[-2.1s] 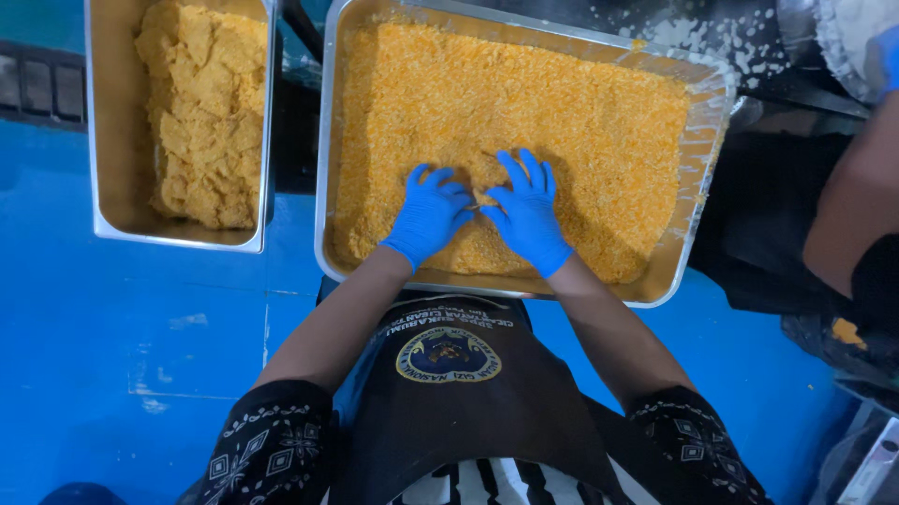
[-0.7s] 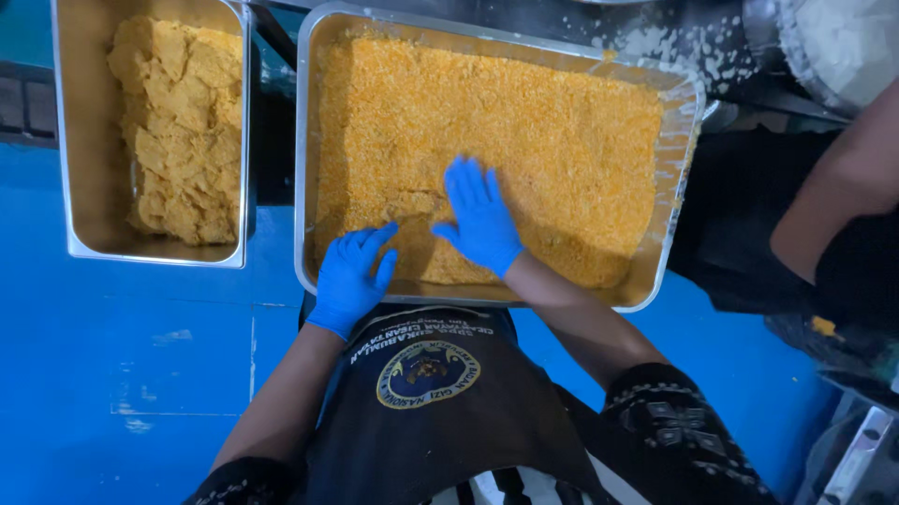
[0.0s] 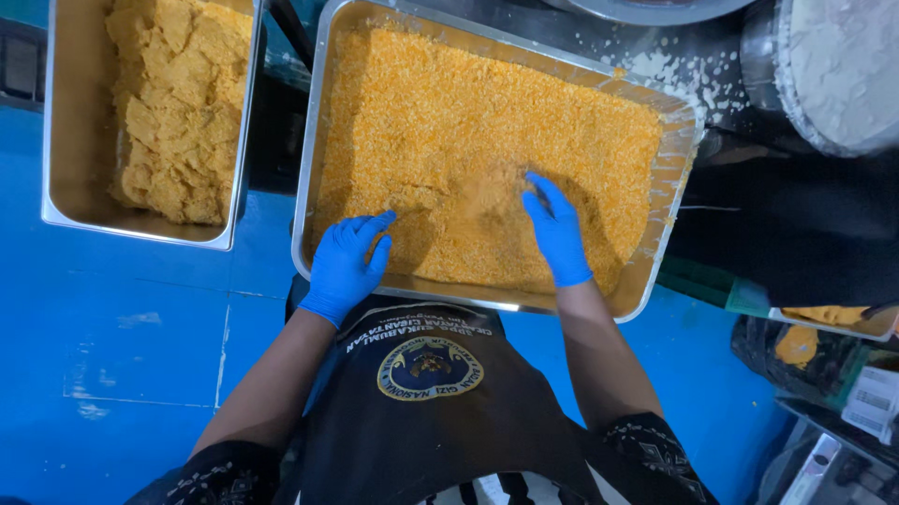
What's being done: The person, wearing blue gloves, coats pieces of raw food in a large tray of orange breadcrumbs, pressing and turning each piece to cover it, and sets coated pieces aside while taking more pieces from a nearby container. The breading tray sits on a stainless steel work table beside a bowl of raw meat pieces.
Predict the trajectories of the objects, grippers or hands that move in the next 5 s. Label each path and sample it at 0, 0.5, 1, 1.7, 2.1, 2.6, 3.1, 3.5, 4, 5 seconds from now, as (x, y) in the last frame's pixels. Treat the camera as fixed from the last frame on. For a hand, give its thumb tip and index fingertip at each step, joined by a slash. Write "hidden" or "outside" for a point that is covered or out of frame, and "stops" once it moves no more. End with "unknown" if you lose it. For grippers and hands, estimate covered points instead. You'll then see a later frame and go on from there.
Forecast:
breaded chicken cutlet: (492, 194) (477, 178) (490, 185) (194, 75) hidden hidden hidden hidden hidden hidden
breaded chicken cutlet: hidden hidden hidden hidden hidden hidden (450, 209) (444, 204) (436, 197) (297, 97)
left hand: (388, 243)/(392, 216) (389, 243)/(394, 227) (391, 246)/(395, 227) (402, 268)/(403, 262) (395, 264)/(390, 263) (400, 258)/(388, 257) (399, 261)/(392, 260) stops
right hand: (521, 202)/(533, 180) (510, 192)/(522, 179) (520, 195)/(534, 175) (285, 82)/(283, 52) (472, 231)/(489, 204) (420, 218)/(419, 174) (465, 211)/(460, 199) (424, 231)/(439, 172) (425, 219)/(438, 183) (358, 115)/(344, 100)

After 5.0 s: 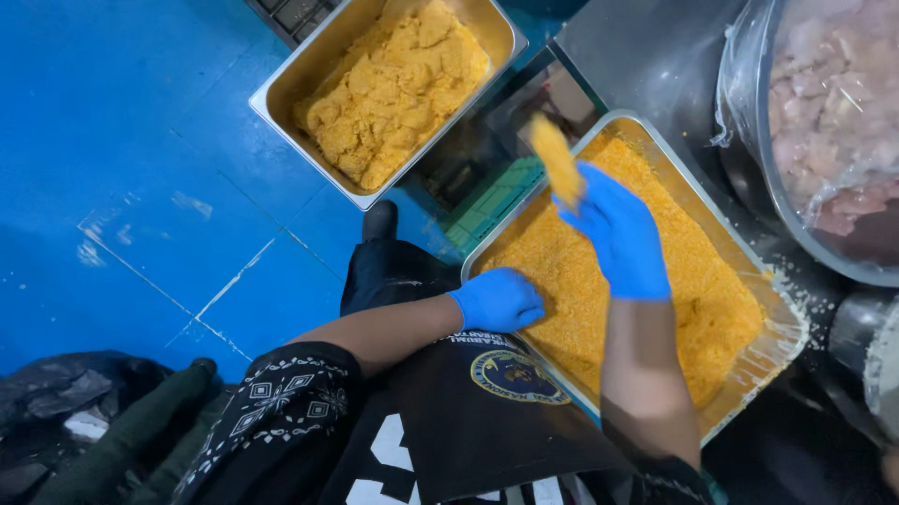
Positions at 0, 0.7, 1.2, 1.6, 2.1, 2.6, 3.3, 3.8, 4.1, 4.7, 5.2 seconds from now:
small breadcrumb-coated lump: hidden hidden hidden hidden hidden hidden (597, 313) (564, 296) (572, 301) (586, 296) (544, 285)
left hand: (540, 318)/(527, 313) (560, 267)/(585, 224) (568, 284)/(591, 261) (573, 257)/(597, 218) (579, 291)/(576, 258) (583, 288)/(607, 273) (590, 315)/(602, 306) (561, 285)/(563, 289) (569, 300)/(576, 294) (591, 276)/(595, 280) (546, 261)/(553, 270)
right hand: (596, 200)/(586, 181) (589, 327)/(601, 311) (674, 294)/(734, 288) (614, 304)/(644, 284) (598, 315)/(608, 301) (639, 330)/(628, 312) (646, 334)/(655, 313) (594, 342)/(594, 322) (610, 337)/(625, 320) (606, 325)/(620, 306) (565, 320)/(571, 298)

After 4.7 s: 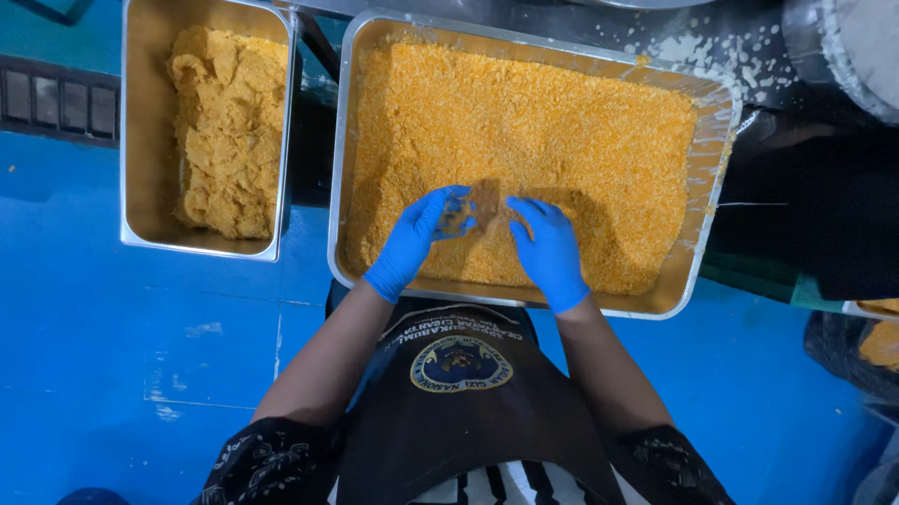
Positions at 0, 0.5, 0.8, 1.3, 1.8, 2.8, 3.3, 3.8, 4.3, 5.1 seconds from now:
small breadcrumb-coated lump: (458, 216) (437, 226) (431, 222) (467, 211) hidden hidden hidden hidden hidden hidden
left hand: (439, 197)/(464, 193) (414, 206)/(442, 205) (403, 201)/(439, 200) (408, 214)/(422, 189) (410, 231)/(415, 219) (432, 203)/(432, 182) (215, 172)/(191, 146) (408, 240)/(412, 204) (409, 233)/(419, 215) (368, 222)/(373, 197)
right hand: (510, 225)/(508, 199) (474, 245)/(465, 221) (480, 233)/(477, 219) (491, 188)/(470, 190) (365, 166)/(373, 126) (471, 217)/(450, 192) (447, 180)/(439, 167) (425, 164)/(420, 152) (364, 177)/(353, 150) (470, 215)/(460, 190)

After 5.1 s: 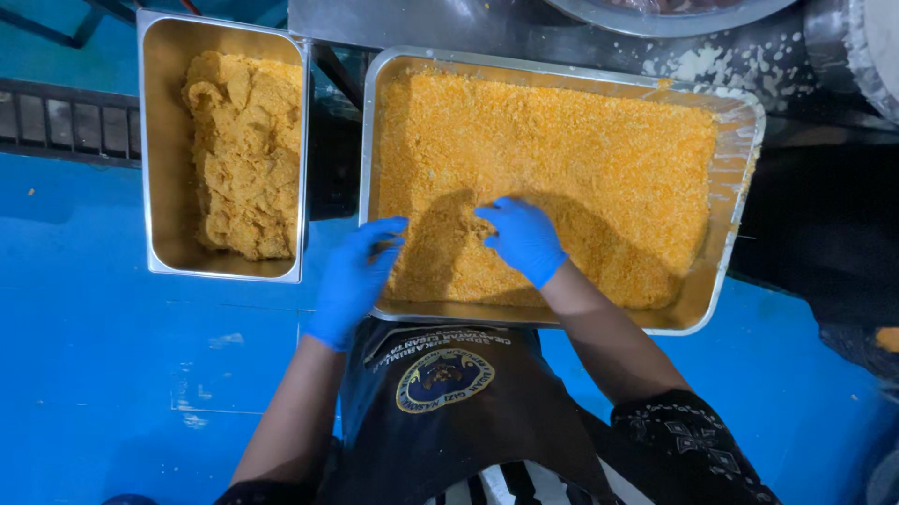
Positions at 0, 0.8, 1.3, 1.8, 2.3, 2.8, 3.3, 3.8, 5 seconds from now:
left hand: (396, 256)/(400, 231) (402, 253)/(407, 242) (205, 215)/(197, 197) (484, 252)/(481, 197) (482, 239)/(487, 216) (526, 291)/(544, 244) (480, 250)/(476, 198) (484, 260)/(478, 204) (452, 291)/(436, 242)
right hand: (491, 238)/(481, 214) (493, 207)/(485, 193) (375, 215)/(366, 179) (545, 235)/(547, 202) (637, 224)/(644, 198) (560, 159)/(597, 115) (511, 240)/(509, 202) (545, 251)/(586, 191) (451, 215)/(469, 161)

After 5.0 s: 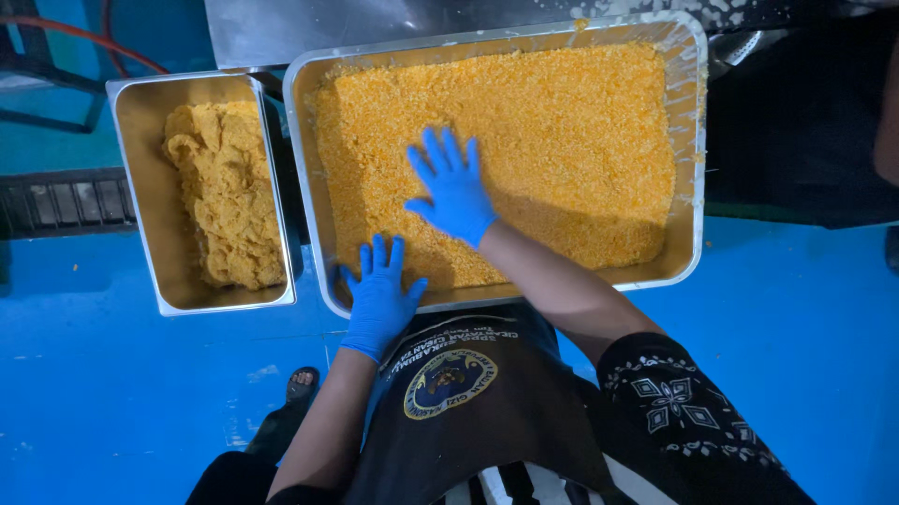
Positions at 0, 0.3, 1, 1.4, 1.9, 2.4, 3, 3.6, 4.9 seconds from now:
left hand: (424, 282)/(398, 237) (407, 272)/(395, 251) (395, 269)/(387, 247) (392, 263)/(392, 254) (404, 278)/(408, 265) (407, 287)/(414, 269) (403, 286)/(411, 273) stops
right hand: (408, 207)/(412, 150) (419, 238)/(397, 208) (423, 184)/(413, 144) (435, 246)/(440, 185) (442, 223)/(439, 200) (625, 146)/(623, 135) (409, 221)/(444, 159) (612, 90)/(591, 86) (467, 205)/(476, 190)

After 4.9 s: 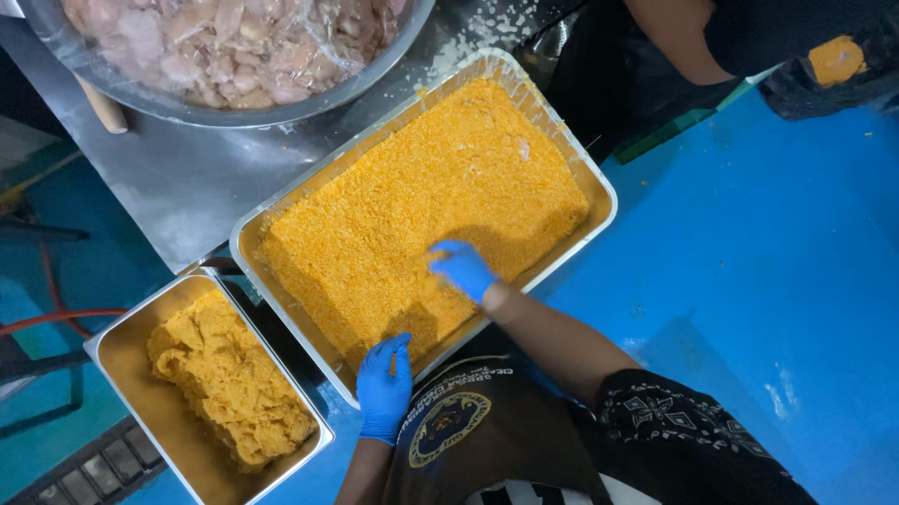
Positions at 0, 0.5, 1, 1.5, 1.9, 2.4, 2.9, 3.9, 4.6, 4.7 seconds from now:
right hand: (423, 260)/(423, 246) (437, 281)/(450, 234) (456, 169)/(460, 152) (405, 294)/(406, 268) (484, 207)/(498, 191) (457, 294)/(458, 279) (443, 313)/(450, 274) (465, 271)/(456, 256) (419, 311)/(411, 283) (446, 264)/(440, 250)

